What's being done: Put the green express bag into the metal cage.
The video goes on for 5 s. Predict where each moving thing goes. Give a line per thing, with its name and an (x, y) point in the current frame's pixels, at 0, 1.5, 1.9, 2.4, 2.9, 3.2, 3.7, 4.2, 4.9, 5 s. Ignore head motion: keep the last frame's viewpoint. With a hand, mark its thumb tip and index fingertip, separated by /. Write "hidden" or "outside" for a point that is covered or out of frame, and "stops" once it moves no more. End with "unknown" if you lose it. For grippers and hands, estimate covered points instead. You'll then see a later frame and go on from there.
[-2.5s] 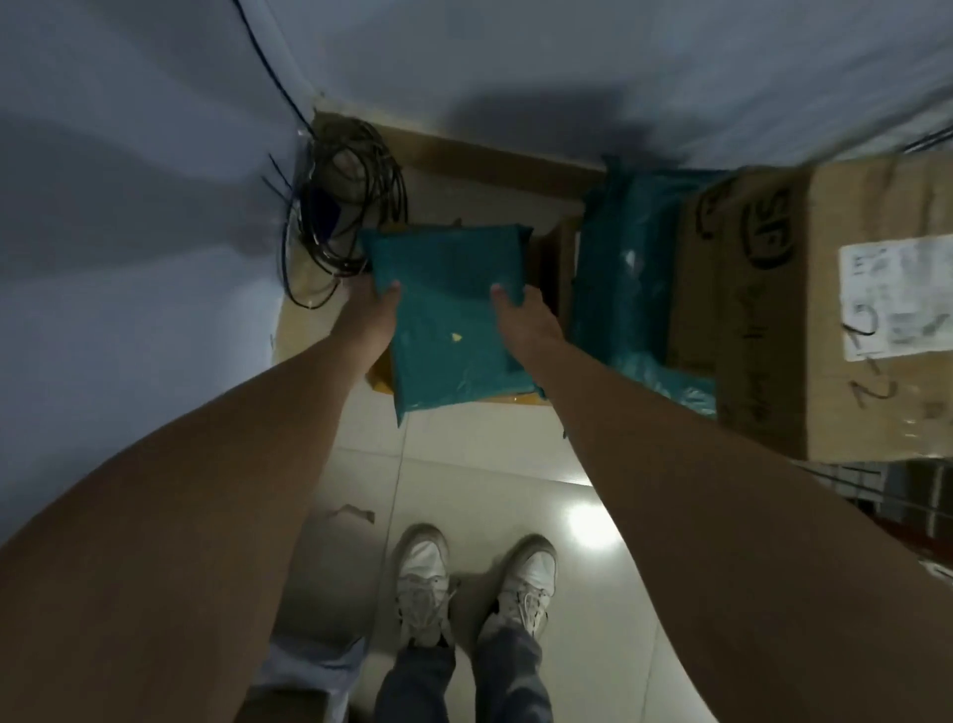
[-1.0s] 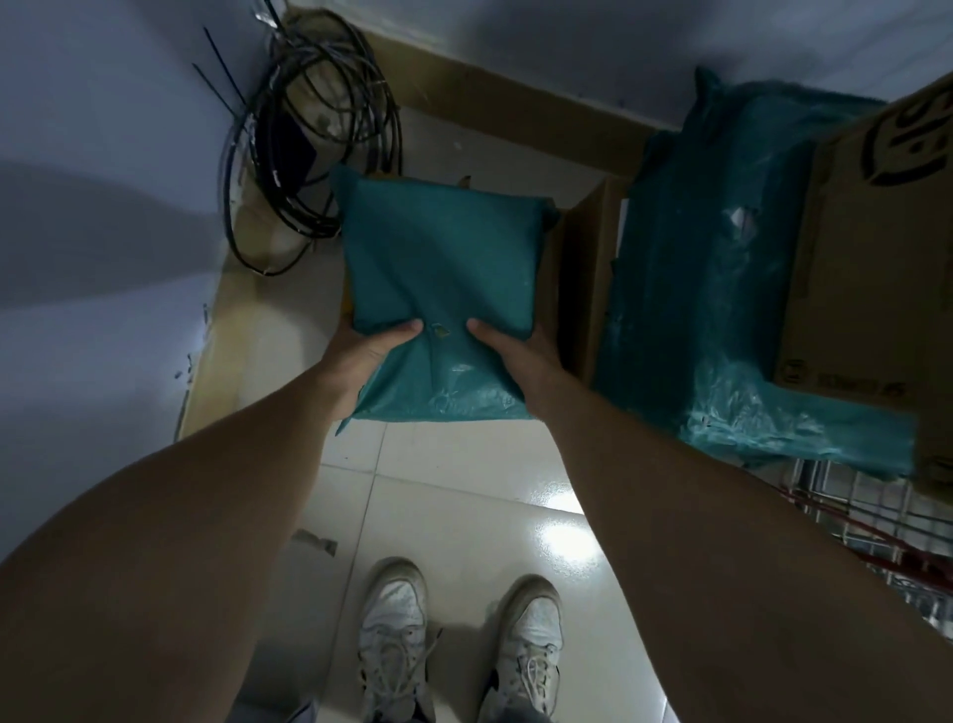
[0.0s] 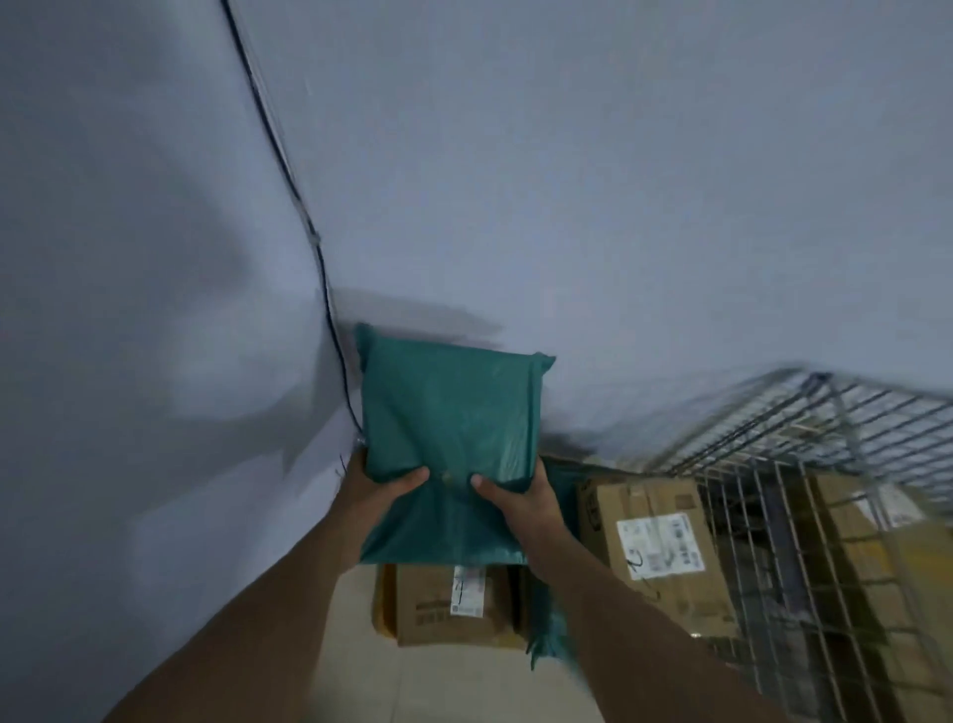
green plastic express bag: (450, 447) hidden hidden hidden hidden hidden hidden hidden outside outside

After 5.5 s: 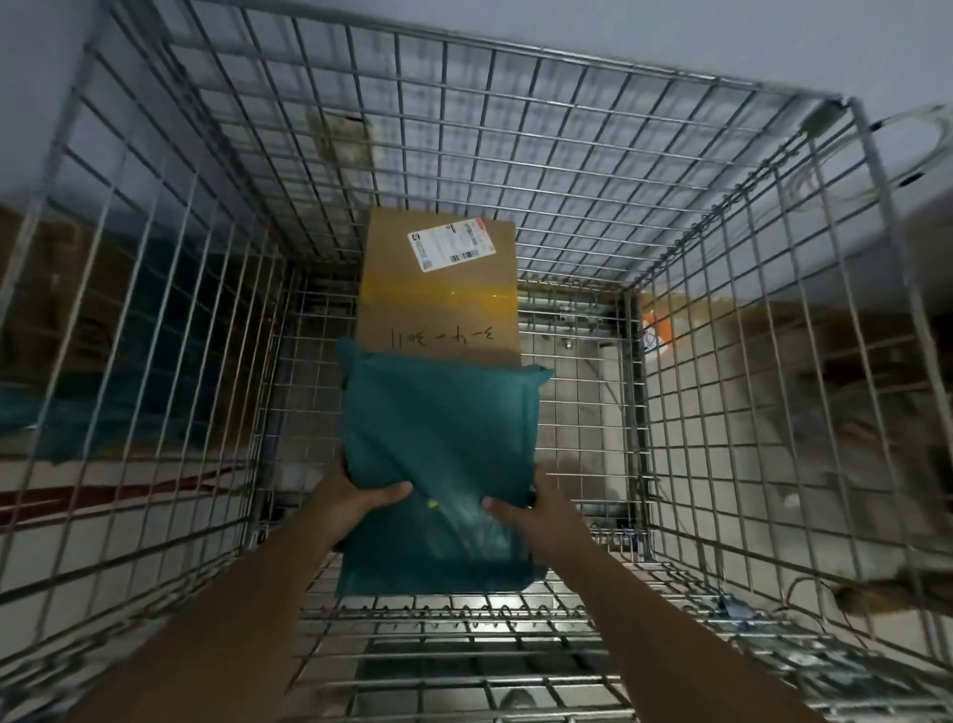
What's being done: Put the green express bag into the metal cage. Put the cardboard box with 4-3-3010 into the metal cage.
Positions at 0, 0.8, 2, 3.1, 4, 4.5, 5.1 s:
green plastic express bag: (439, 470) (446, 494) (453, 477) stops
left hand: (420, 487)/(380, 446) (425, 504)/(386, 472) outside unknown
right hand: (483, 502)/(504, 466) (495, 530)/(510, 485) unknown

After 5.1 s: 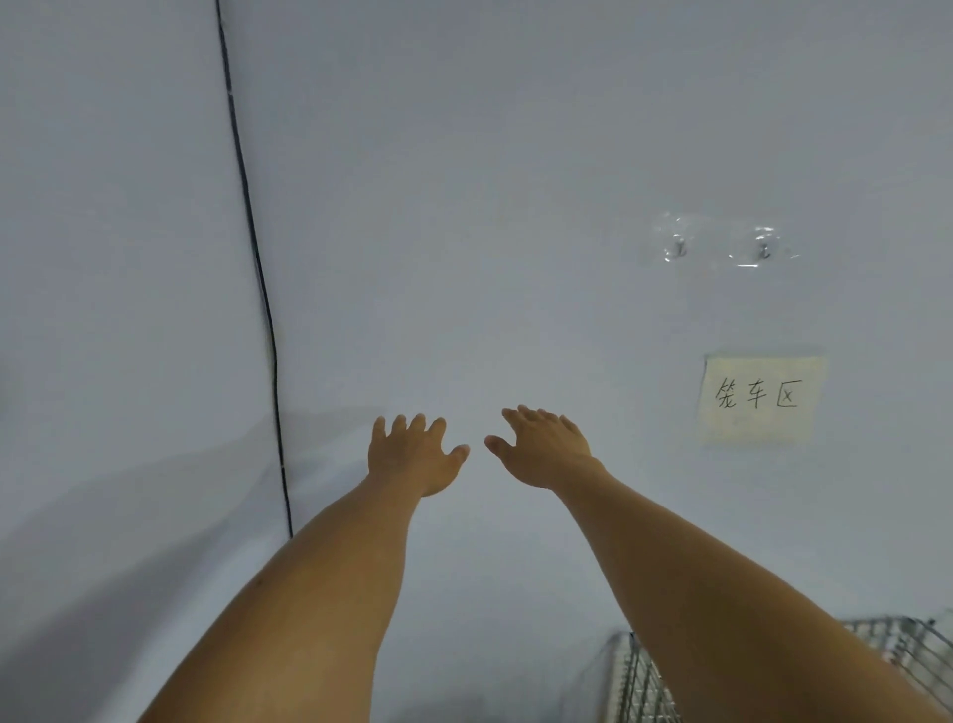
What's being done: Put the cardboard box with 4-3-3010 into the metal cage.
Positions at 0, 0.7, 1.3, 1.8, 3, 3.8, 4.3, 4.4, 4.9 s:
flat cardboard box marked 4-3-3010: hidden outside outside outside outside outside (404, 587) (399, 540) (479, 370)
left hand: (464, 443)/(439, 416) outside outside outside outside outside (375, 584)/(358, 586) (368, 533)/(354, 534) (446, 367)/(428, 366)
right hand: (489, 436)/(508, 410) (433, 718)/(439, 701) outside outside outside outside (439, 573)/(475, 556) (438, 523)/(478, 506) (553, 354)/(608, 343)

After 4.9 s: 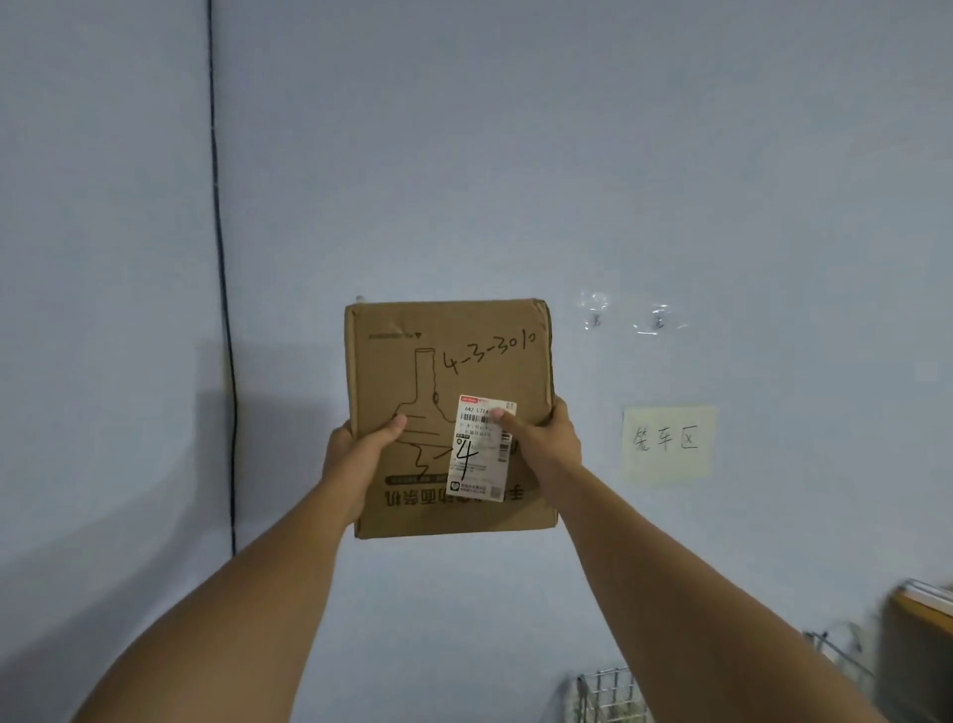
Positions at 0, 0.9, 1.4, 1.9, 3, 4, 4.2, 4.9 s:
flat cardboard box marked 4-3-3010: (453, 417) outside outside outside (935, 633) outside outside outside
left hand: (419, 418)/(400, 418) outside outside outside (833, 662)/(800, 673) outside outside outside
right hand: (504, 405)/(545, 396) outside outside outside (859, 643)/(858, 638) outside outside outside

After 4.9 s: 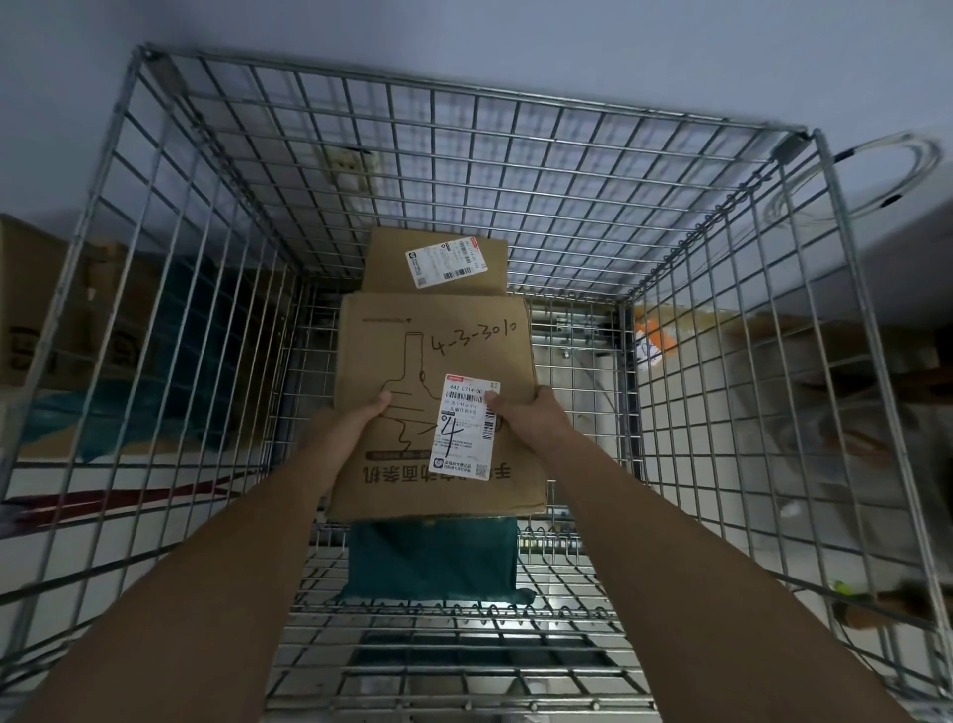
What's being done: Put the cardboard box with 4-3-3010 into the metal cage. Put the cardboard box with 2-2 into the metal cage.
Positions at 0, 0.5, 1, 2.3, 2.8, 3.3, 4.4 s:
flat cardboard box marked 4-3-3010: (436, 405) (423, 389) stops
SF cardboard box marked 2-2: (33, 310) (33, 310) (33, 310) (33, 310) (33, 310) (33, 310) (4, 293)
left hand: (397, 397)/(376, 411) (420, 274)/(374, 219) unknown
right hand: (485, 393)/(525, 394) (498, 279)/(528, 228) unknown

